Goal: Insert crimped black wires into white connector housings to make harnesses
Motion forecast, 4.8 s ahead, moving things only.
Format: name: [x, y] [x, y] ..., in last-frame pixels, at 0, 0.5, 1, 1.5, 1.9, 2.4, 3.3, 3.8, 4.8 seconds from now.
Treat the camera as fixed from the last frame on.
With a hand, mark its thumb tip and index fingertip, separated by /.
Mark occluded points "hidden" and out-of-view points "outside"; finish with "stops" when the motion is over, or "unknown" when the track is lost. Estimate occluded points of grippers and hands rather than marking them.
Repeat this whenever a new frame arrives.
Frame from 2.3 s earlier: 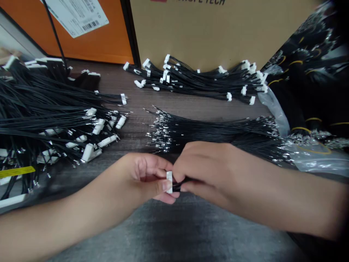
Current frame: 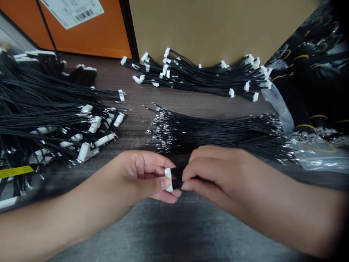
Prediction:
crimped black wire: hidden [185, 145] [181, 179] [180, 178] [179, 180] [176, 181] hidden hidden hidden
crimped black wire: hidden hidden hidden hidden hidden hidden [207, 176] [185, 181] [183, 179]
left hand: [186, 180]/[181, 173] [181, 182]/[179, 169] [178, 176]/[180, 168] [177, 177]/[178, 171] [179, 175]/[180, 169] [178, 176]/[178, 172] [183, 180]/[177, 169] [178, 175]/[178, 168] [179, 176]/[181, 169]
right hand: [185, 170]/[187, 186] [190, 140]/[188, 149] [192, 163]/[191, 182] [193, 166]/[194, 179] [192, 160]/[191, 182] [186, 167]/[193, 179] [212, 174]/[228, 188] [194, 176]/[198, 190] [200, 176]/[191, 198]

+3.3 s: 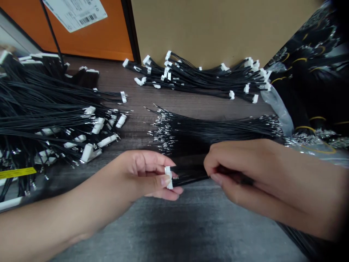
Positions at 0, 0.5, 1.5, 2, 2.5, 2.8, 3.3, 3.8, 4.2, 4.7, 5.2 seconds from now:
crimped black wire: [207, 177] [186, 181] [184, 180] [183, 180] hidden hidden hidden hidden hidden hidden hidden
crimped black wire: hidden hidden hidden hidden [183, 146] [192, 156] [193, 174] [192, 175] [187, 177] [178, 180] hidden
crimped black wire: hidden hidden hidden hidden hidden hidden hidden hidden hidden [189, 192] [200, 190]
right hand: [212, 175]/[229, 188] [194, 177]/[199, 190] [201, 177]/[192, 199] [189, 169]/[192, 187] [189, 139]/[186, 151] [203, 148]/[199, 164] [213, 183]/[199, 196] [222, 184]/[207, 204] [211, 181]/[199, 197] [189, 178]/[184, 190] [196, 190]/[190, 194]

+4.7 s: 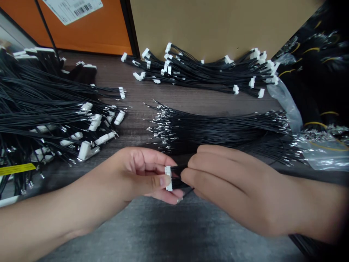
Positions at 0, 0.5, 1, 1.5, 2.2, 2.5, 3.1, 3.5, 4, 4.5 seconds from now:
crimped black wire: [190, 192] [202, 191] [188, 176] [180, 180] hidden hidden hidden hidden hidden hidden
crimped black wire: hidden hidden hidden hidden [188, 140] [201, 168] [198, 170] [195, 170] [186, 175] [182, 179]
right hand: [190, 178]/[185, 189] [198, 191]/[190, 194] [202, 174]/[210, 196] [198, 176]/[196, 199] [192, 138]/[192, 146] [207, 154]/[211, 171] [215, 164]/[211, 175] [202, 160]/[206, 177] [195, 169]/[195, 181] [189, 163]/[188, 181]

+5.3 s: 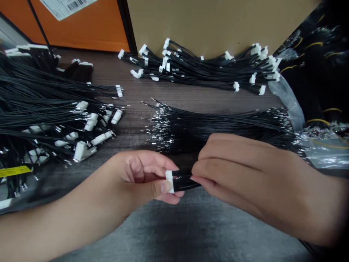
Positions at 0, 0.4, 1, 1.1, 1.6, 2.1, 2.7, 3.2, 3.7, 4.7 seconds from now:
crimped black wire: [189, 176] [188, 178] [179, 181] [181, 182] hidden hidden hidden hidden hidden hidden
crimped black wire: hidden hidden hidden hidden [185, 140] [188, 176] [183, 173] [182, 173] [184, 176] [176, 175]
right hand: [202, 170]/[203, 194] [202, 168]/[208, 197] [189, 174]/[190, 197] [188, 168]/[191, 183] [186, 139]/[187, 147] [199, 162]/[198, 184] [190, 166]/[194, 183] [189, 168]/[193, 183] [191, 169]/[198, 186] [182, 168]/[187, 187]

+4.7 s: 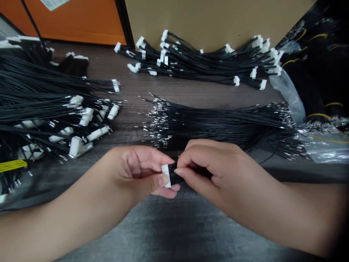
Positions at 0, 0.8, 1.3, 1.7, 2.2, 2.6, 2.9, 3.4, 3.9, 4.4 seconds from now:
crimped black wire: hidden [186, 140] [188, 163] [188, 166] [182, 167] [181, 165] [188, 166] [184, 170] [182, 169] [181, 168]
left hand: [181, 180]/[177, 170] [181, 174]/[177, 163] [180, 174]/[178, 164] [178, 173]/[179, 163] [179, 175]/[175, 163] [178, 175]/[176, 158] [178, 174]/[175, 157] [180, 175]/[176, 161] stops
right hand: [180, 164]/[185, 182] [190, 134]/[192, 143] [197, 158]/[196, 173] [208, 164]/[212, 196] [198, 166]/[201, 195] [188, 158]/[192, 174] [201, 159]/[201, 178] [204, 165]/[205, 192] [195, 157]/[195, 178] [197, 163]/[198, 179]

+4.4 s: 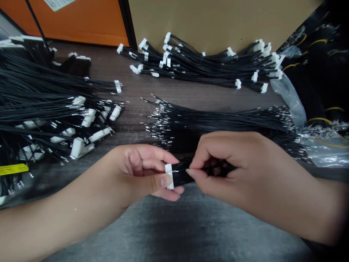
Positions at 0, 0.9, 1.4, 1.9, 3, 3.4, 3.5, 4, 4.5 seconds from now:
white connector housing with black wires: [170, 176] [171, 176] [171, 175] [163, 175] [166, 174] [162, 158] [161, 160] [165, 167] [166, 165]
crimped black wire: [184, 171] [176, 171] [198, 185] [187, 181] [180, 176] hidden hidden hidden hidden
crimped black wire: hidden hidden hidden [186, 205] [186, 205] [186, 205] [187, 207] [189, 174] [192, 161]
left hand: [184, 178]/[179, 165] [187, 180]/[185, 163] [187, 175]/[176, 198] [180, 156]/[148, 199] [182, 160]/[155, 195] [181, 152]/[158, 176] [175, 154]/[153, 179] [177, 152]/[156, 190] [189, 152]/[155, 189]
right hand: [201, 166]/[202, 183] [181, 167]/[187, 183] [206, 168]/[208, 192] [204, 172]/[201, 196] [195, 166]/[201, 192] [206, 199]/[195, 209] [200, 203]/[197, 220] [209, 166]/[201, 191] [203, 154]/[195, 167]

